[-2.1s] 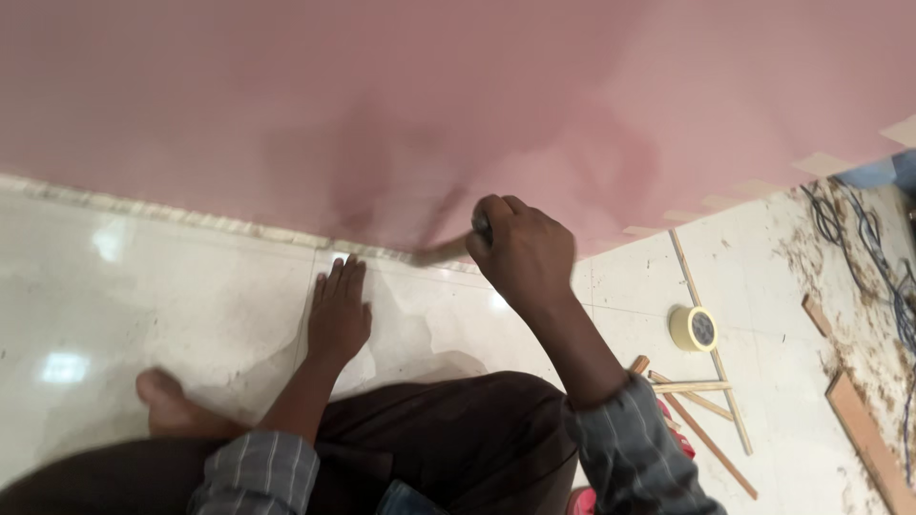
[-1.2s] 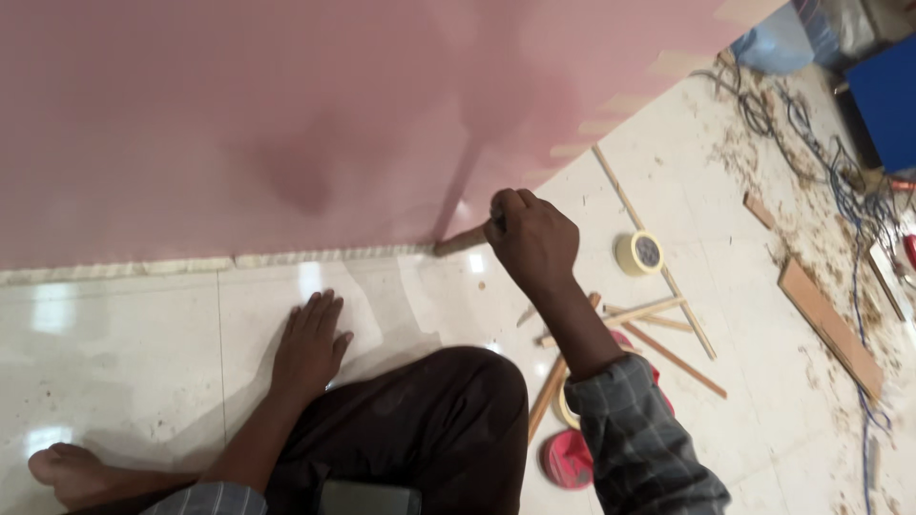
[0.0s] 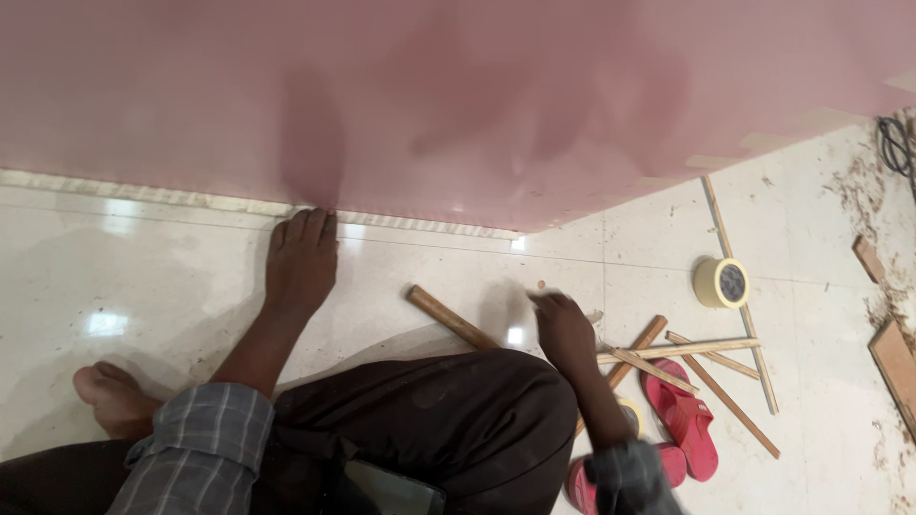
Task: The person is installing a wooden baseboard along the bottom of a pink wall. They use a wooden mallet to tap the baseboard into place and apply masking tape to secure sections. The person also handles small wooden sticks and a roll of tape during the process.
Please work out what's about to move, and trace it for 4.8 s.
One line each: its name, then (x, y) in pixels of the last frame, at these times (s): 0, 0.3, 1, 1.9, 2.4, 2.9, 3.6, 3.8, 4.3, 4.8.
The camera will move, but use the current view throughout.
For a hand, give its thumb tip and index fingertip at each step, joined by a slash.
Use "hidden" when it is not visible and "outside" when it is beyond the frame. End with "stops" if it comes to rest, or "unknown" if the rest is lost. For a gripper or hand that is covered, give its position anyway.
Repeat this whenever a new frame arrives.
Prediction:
left hand: (336, 244)/(329, 213) (338, 249)/(341, 218) (339, 252)/(340, 226) (418, 260)/(431, 227) (414, 255)/(427, 221) (441, 263)/(458, 232) (187, 176)/(174, 163) (218, 183)/(194, 178) (266, 189)/(271, 179) (211, 168)/(246, 161)
right hand: (540, 314)/(533, 297) (371, 255)/(370, 234) (368, 256)/(364, 238) (467, 269)/(449, 234) (479, 272)/(457, 240) (479, 274)/(471, 238) (327, 255)/(294, 225) (341, 233)/(314, 203) (482, 240)/(461, 219) (478, 238)/(460, 198)

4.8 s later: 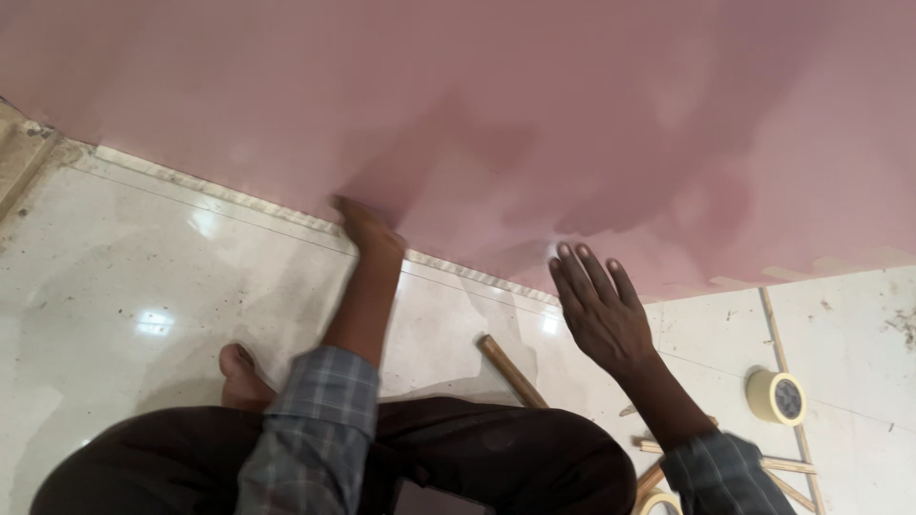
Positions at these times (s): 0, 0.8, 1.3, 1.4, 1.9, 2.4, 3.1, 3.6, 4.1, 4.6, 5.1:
wooden-handled hammer: (518, 381) (518, 381) (518, 381) (518, 381) (518, 381) (518, 381) (518, 381) (518, 381) (518, 381) (518, 353) (378, 308)
left hand: (336, 201)/(357, 200) (228, 199)/(221, 210) (373, 226)/(358, 242) (400, 237)/(383, 252) (452, 254)/(460, 232) (424, 229)/(478, 235) (449, 260)/(501, 272) (474, 270)/(519, 266) (408, 277)/(400, 266) (461, 338)/(446, 337) (304, 252)/(329, 258)
right hand: (564, 297)/(556, 259) (558, 295)/(529, 271) (540, 281)/(512, 261) (533, 278)/(508, 259) (432, 272)/(463, 251) (439, 228)/(467, 225) (466, 245)/(513, 252) (514, 264)/(533, 260) (626, 308)/(651, 307) (502, 360)/(502, 341) (467, 378)/(450, 327)

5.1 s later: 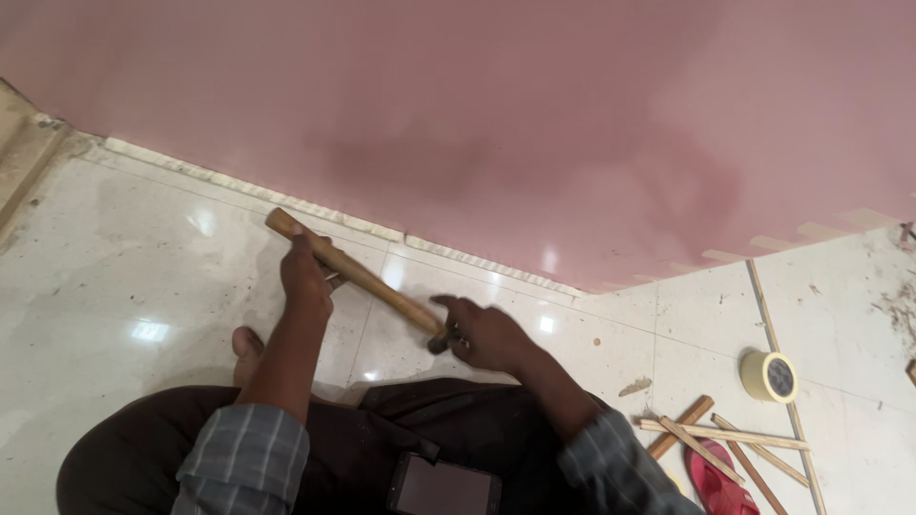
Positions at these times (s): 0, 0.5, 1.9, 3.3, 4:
wooden-handled hammer: (365, 279) (389, 318) (409, 298) (394, 309) (432, 230)
left hand: (296, 233)/(321, 240) (375, 272)/(369, 280) (377, 234)/(352, 220) (350, 226)/(326, 224) (347, 224)/(322, 219)
right hand: (454, 346)/(437, 300) (390, 414)/(385, 379) (406, 372)/(404, 350) (379, 391)/(393, 386) (468, 251)/(470, 228)

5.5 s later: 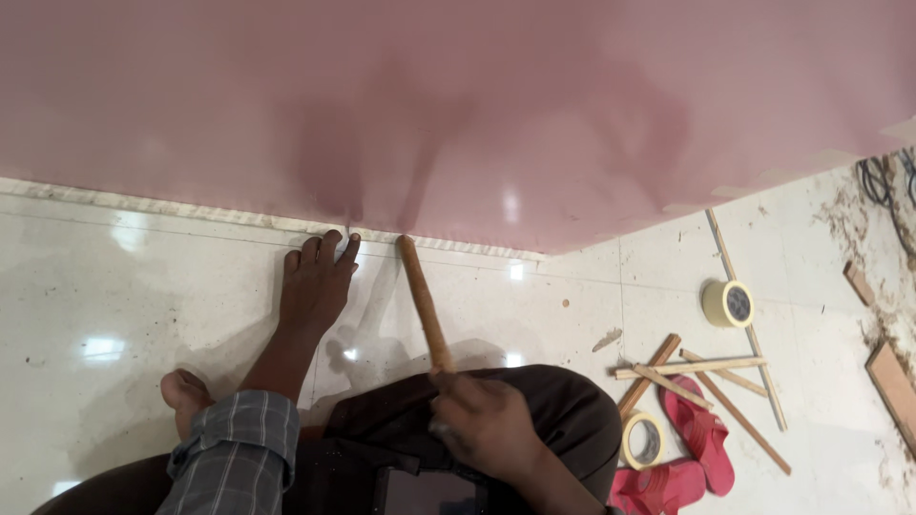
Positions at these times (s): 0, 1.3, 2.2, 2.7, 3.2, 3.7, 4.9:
wooden-handled hammer: (432, 329) (403, 292) (489, 242) (580, 248) (588, 253) (620, 266) (534, 242)
left hand: (354, 268)/(353, 239) (342, 251)/(343, 233) (394, 278)/(389, 244) (391, 278)/(385, 243) (393, 276)/(392, 242) (388, 281)/(383, 241) (368, 274)/(365, 235)
right hand: (433, 428)/(442, 414) (433, 357)/(425, 336) (526, 236)/(525, 225) (614, 235)/(620, 222) (603, 242)/(609, 236) (672, 285)/(680, 261) (548, 210)/(565, 182)

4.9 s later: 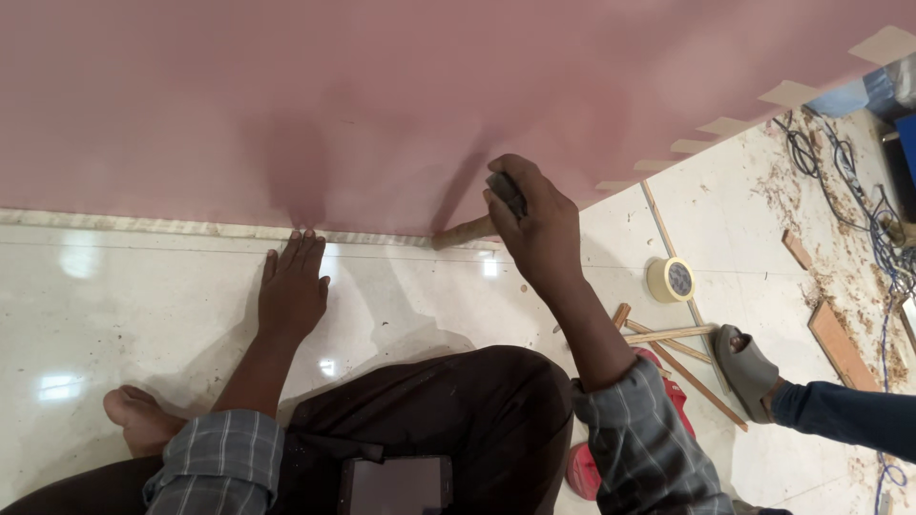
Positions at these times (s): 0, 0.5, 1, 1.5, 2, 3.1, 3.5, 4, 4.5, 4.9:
wooden-handled hammer: (477, 227) (379, 219) (315, 218) (308, 225) (506, 278) (527, 319) (547, 308) (548, 317) (543, 334) (545, 333)
left hand: (327, 276)/(320, 237) (306, 262)/(302, 240) (290, 253)/(276, 230) (295, 259)/(284, 241) (342, 226)/(333, 219) (389, 225)/(399, 220) (435, 223)/(443, 222) (458, 243)/(457, 241) (451, 261)/(466, 244) (452, 260)/(478, 242)
right hand: (488, 194)/(501, 164) (375, 206)/(373, 183) (285, 183)/(261, 143) (261, 184)/(233, 144) (551, 274)/(575, 254) (561, 365)/(575, 357) (563, 365)/(581, 356) (560, 366)/(575, 359) (558, 395)/(571, 391) (556, 399)/(569, 395)

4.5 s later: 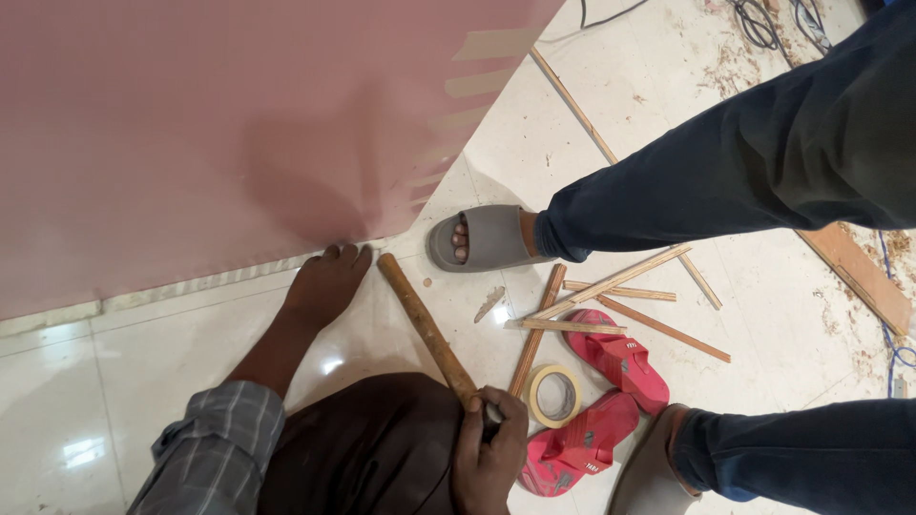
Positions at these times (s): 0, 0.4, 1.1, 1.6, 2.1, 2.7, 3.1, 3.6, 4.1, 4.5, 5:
wooden-handled hammer: (437, 342) (434, 342) (416, 354) (350, 376) stops
left hand: (350, 273)/(362, 248) (351, 271)/(375, 242) (345, 264)/(376, 241) (343, 258)/(372, 235) (370, 258)/(383, 237) (337, 285)/(340, 253) (352, 275)/(360, 250) (346, 280)/(360, 252) (371, 296)/(389, 270) (374, 287)/(387, 257) (385, 260)/(388, 228)
right hand: (476, 403)/(490, 393) (472, 410)/(485, 402) (468, 444)/(471, 433) (439, 452)/(443, 454) (404, 299)/(410, 266) (385, 238)/(413, 219) (384, 236)/(412, 231) (384, 303)/(388, 278) (399, 321)/(393, 304) (419, 295)/(419, 281) (406, 249)/(421, 230)

